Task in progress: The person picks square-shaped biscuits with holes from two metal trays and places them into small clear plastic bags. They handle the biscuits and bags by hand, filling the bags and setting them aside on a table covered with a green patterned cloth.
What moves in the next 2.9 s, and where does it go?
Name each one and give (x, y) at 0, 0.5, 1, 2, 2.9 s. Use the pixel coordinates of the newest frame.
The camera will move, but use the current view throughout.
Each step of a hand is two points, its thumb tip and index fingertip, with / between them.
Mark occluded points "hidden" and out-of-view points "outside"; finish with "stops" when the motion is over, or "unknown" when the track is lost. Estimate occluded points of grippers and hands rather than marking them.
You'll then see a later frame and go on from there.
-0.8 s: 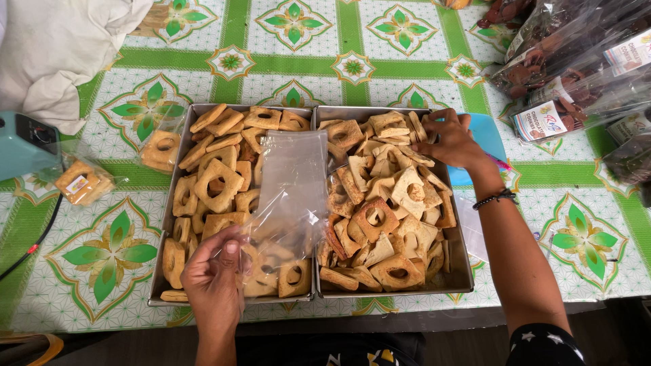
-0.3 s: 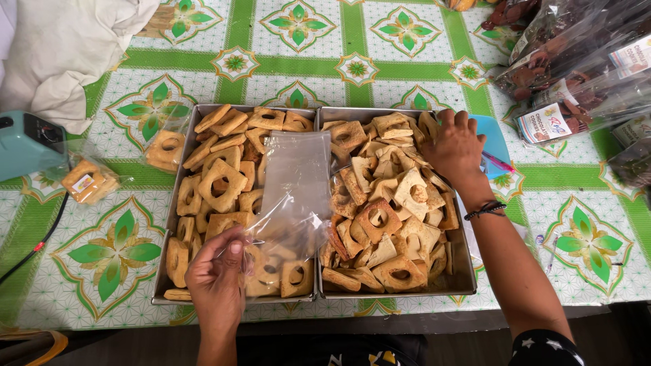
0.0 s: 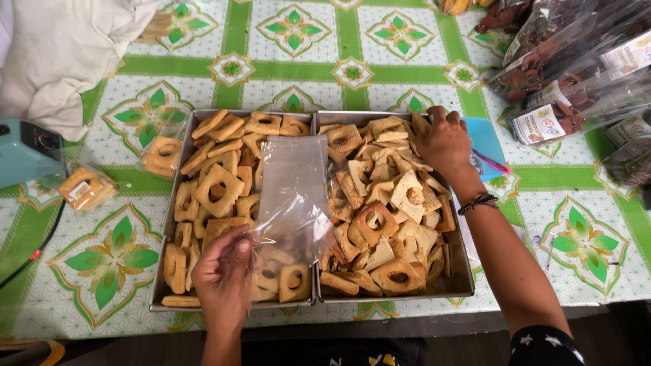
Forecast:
small clear plastic bag: (289, 234) (293, 230) (306, 219) (342, 230) (351, 222)
small stack of square biscuits with holes: (421, 126) (435, 118) (388, 160) (369, 222) (351, 229)
left hand: (245, 242)/(245, 228) (249, 239)/(249, 225) (264, 232)/(264, 217) (308, 240)/(294, 217) (313, 248)/(334, 235)
right hand: (420, 136)/(432, 112) (441, 119)/(443, 101) (401, 164)/(390, 135) (389, 219)/(383, 180) (371, 227)/(383, 213)

